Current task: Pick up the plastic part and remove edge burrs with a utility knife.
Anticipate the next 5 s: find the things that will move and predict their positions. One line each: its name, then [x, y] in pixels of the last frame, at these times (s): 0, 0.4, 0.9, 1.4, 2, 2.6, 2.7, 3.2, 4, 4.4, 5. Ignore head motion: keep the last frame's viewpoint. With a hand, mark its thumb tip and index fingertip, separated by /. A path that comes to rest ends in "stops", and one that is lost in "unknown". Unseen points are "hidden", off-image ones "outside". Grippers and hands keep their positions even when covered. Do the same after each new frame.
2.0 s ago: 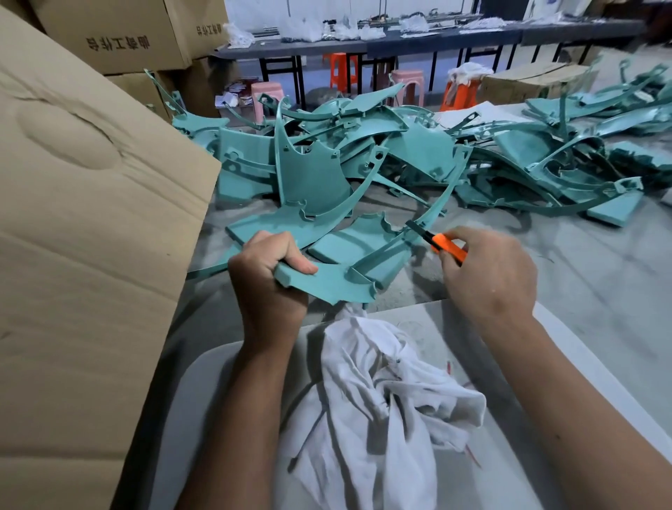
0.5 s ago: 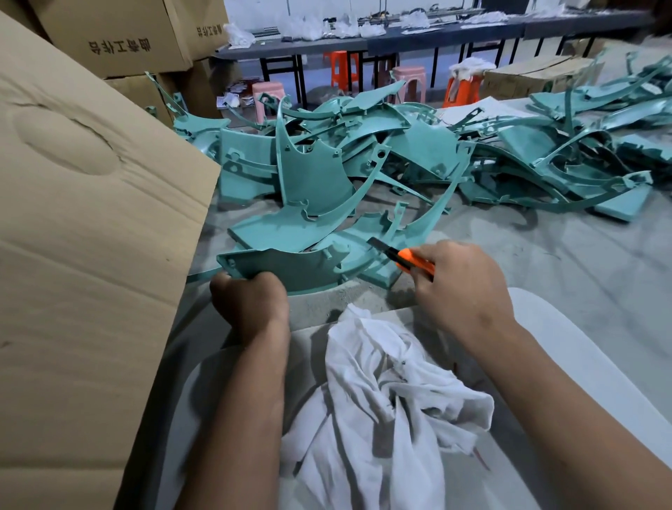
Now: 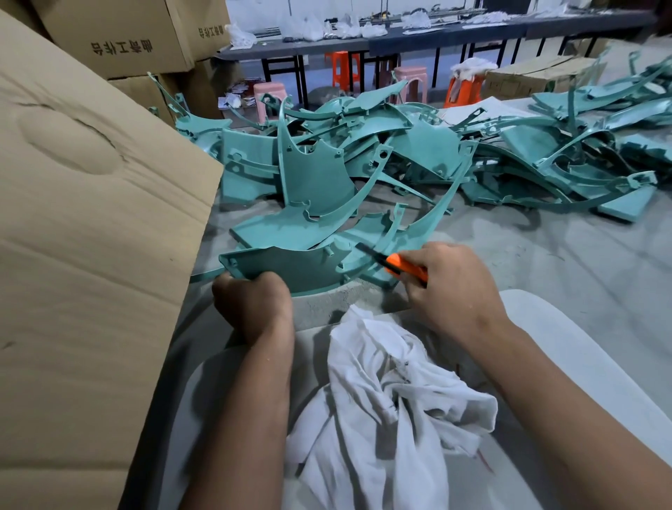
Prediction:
teal curved plastic part: [296, 269] [296, 269] [302, 269] [299, 270] [288, 272] [309, 278] [311, 283] [308, 286] [301, 269] [294, 266] [294, 265]
orange and black utility knife: [401, 265] [399, 265] [453, 236] [441, 240] [387, 282] [388, 274] [391, 271] [384, 283] [396, 253] [390, 257] [383, 272]
left hand: [249, 286]/[236, 273] [247, 287]/[232, 274] [249, 273]/[247, 247] [250, 268]/[251, 248] [237, 284]/[230, 262] [270, 269]/[284, 268] [277, 264]/[286, 268] [274, 269]/[281, 274] [259, 278]/[286, 267] [240, 281]/[224, 272] [245, 281]/[232, 265]
right hand: [403, 266]/[393, 266] [403, 267]/[393, 261] [452, 235]/[446, 212] [443, 243]/[432, 220] [393, 293]/[374, 285] [396, 276]/[386, 276] [396, 272]/[390, 272] [386, 284]/[372, 276] [400, 256]/[394, 254] [397, 257]/[392, 245] [378, 277]/[378, 265]

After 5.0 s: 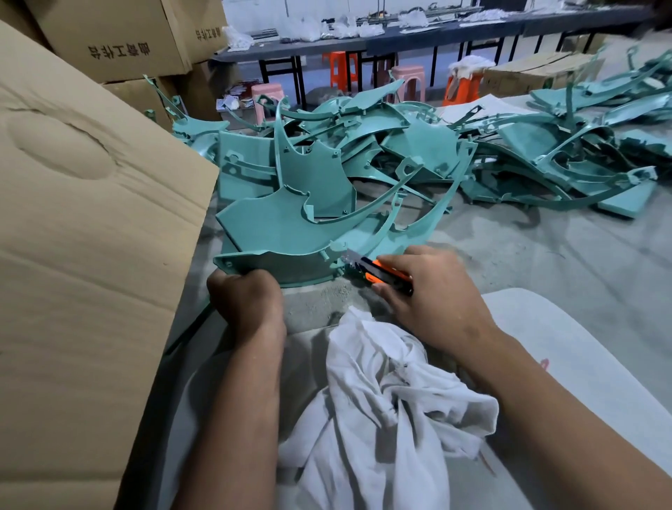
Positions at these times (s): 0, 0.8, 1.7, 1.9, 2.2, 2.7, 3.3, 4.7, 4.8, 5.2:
teal curved plastic part: [292, 267] [295, 268] [293, 275] [296, 273] [292, 273] [297, 272] [301, 275] [306, 265] [307, 263] [338, 239]
orange and black utility knife: [382, 272] [411, 258] [371, 280] [380, 272] [377, 275] [378, 269] [385, 262] [377, 265] [401, 250] [417, 231]
left hand: [243, 284]/[229, 267] [247, 284]/[237, 264] [246, 269]/[260, 269] [250, 268]/[265, 269] [246, 275]/[261, 270] [251, 274]/[265, 268] [253, 273]/[269, 271] [265, 269]/[281, 264] [272, 268]/[284, 263] [336, 247]/[333, 253]
right hand: [377, 277]/[376, 265] [403, 263]/[404, 251] [369, 294]/[359, 267] [378, 287]/[371, 258] [373, 286]/[363, 259] [381, 283]/[374, 258] [381, 274]/[376, 248] [377, 274]/[368, 254] [394, 259]/[392, 241] [403, 234]/[415, 232]

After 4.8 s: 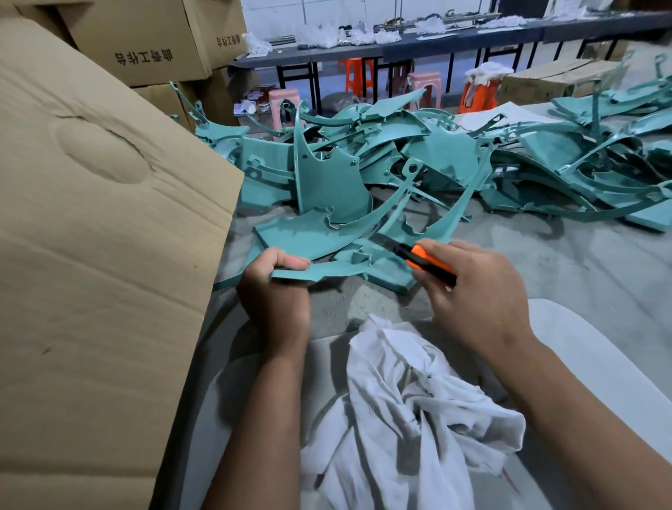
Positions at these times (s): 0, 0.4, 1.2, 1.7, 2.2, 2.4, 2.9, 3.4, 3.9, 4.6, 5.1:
teal curved plastic part: [328, 269] [359, 246] [364, 253] [370, 249] [371, 253] [360, 255] [361, 255] [361, 252] [370, 242] [372, 239] [384, 247]
orange and black utility knife: [422, 259] [441, 240] [417, 248] [446, 234] [441, 242] [413, 259] [419, 255] [422, 258] [436, 243] [391, 270] [451, 234]
left hand: [292, 272]/[304, 268] [358, 254]/[353, 259] [371, 262]/[364, 275] [367, 261]/[363, 264] [369, 264]/[367, 274] [367, 262]/[365, 266] [369, 260]/[363, 265] [364, 258]/[357, 268] [374, 255]/[366, 267] [359, 283]/[366, 289] [389, 260]/[379, 276]
right hand: [415, 267]/[413, 249] [426, 243]/[438, 242] [406, 247]/[430, 269] [437, 236]/[454, 258] [435, 243]/[451, 264] [403, 258]/[422, 279] [406, 252]/[419, 274] [410, 256]/[429, 281] [428, 240]/[439, 260] [381, 272]/[396, 284] [441, 229]/[451, 253]

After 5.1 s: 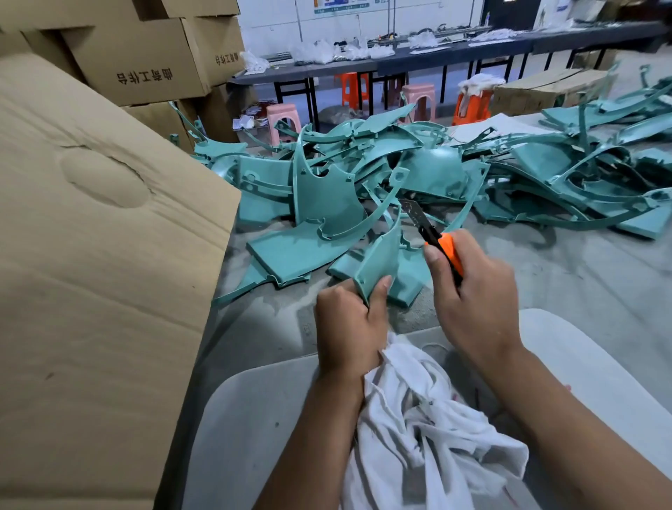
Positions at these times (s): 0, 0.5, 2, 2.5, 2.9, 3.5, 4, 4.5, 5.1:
teal curved plastic part: [379, 261] [373, 264] [391, 276] [359, 260] [344, 261] [384, 291] [360, 295] [373, 305] [363, 300]
orange and black utility knife: [443, 248] [421, 265] [470, 260] [448, 257] [420, 287] [500, 234] [423, 279] [500, 241] [481, 244]
left hand: [385, 274]/[375, 289] [369, 275]/[364, 285] [311, 255]/[329, 294] [332, 257]/[337, 255] [318, 248]/[329, 267] [354, 265]/[364, 281] [342, 273]/[342, 282] [351, 282]/[351, 287] [342, 276]/[340, 285]
right hand: [433, 243]/[444, 267] [410, 264]/[426, 288] [436, 257]/[450, 262] [444, 244]/[442, 279] [407, 280]/[439, 310] [491, 220]/[486, 269] [406, 278]/[433, 305] [497, 232]/[507, 267] [470, 240]/[483, 268]

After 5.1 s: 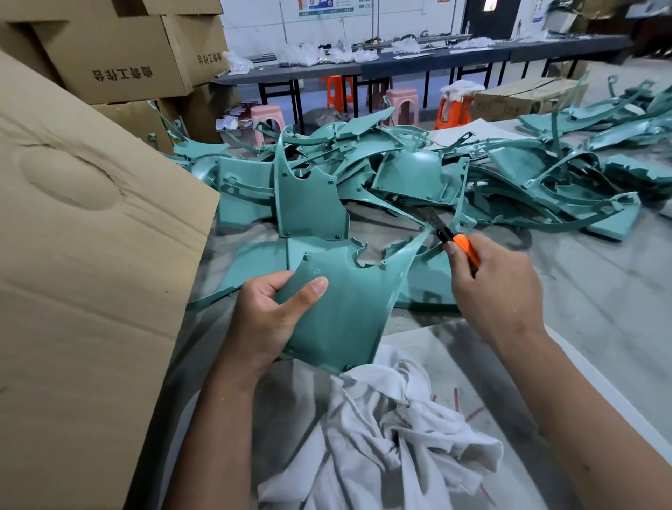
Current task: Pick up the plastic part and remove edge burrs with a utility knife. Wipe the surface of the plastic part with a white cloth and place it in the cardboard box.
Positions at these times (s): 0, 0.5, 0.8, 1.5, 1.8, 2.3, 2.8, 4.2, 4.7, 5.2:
teal curved plastic part: [344, 303] [330, 275] [314, 268] [321, 224] [324, 227] [323, 234] [347, 234] [346, 204] [350, 205] [350, 242]
orange and black utility knife: [460, 246] [425, 254] [394, 281] [377, 285] [377, 293] [429, 251] [445, 252] [487, 331] stops
white cloth: [384, 433] [384, 433] [384, 433] [384, 433] [384, 433] [384, 433] [384, 433] [408, 244] [401, 250] [422, 233]
left hand: [323, 278]/[321, 287] [305, 256]/[309, 275] [285, 252]/[294, 261] [303, 252]/[312, 246] [306, 251]/[318, 252] [300, 254]/[312, 250] [314, 259]/[323, 248] [355, 265]/[345, 253] [363, 266]/[355, 252] [341, 287]/[343, 264]
right hand: [450, 242]/[461, 269] [415, 252]/[430, 274] [384, 280]/[403, 294] [370, 285]/[383, 296] [369, 292]/[380, 301] [421, 249]/[435, 273] [441, 250]/[456, 273] [407, 256]/[388, 263] [393, 266]/[404, 299] [424, 247]/[438, 286]

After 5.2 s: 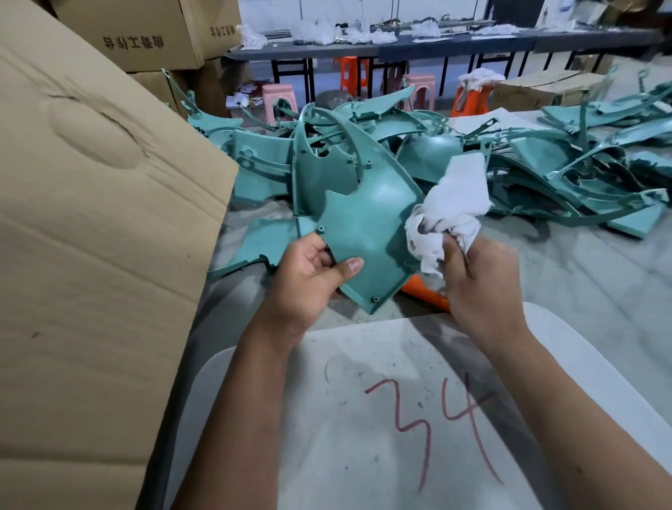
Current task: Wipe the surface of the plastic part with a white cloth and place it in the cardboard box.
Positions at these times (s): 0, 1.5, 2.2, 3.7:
teal curved plastic part: [370, 221] [369, 238] [350, 196] [338, 220]
white cloth: [447, 213] [458, 216] [402, 243] [460, 220]
left hand: [357, 266]/[361, 243] [368, 272]/[373, 241] [351, 229]/[362, 226] [318, 227]/[317, 221]
right hand: [445, 230]/[457, 270] [454, 217]/[448, 249] [397, 260]/[397, 284] [432, 229]/[427, 237]

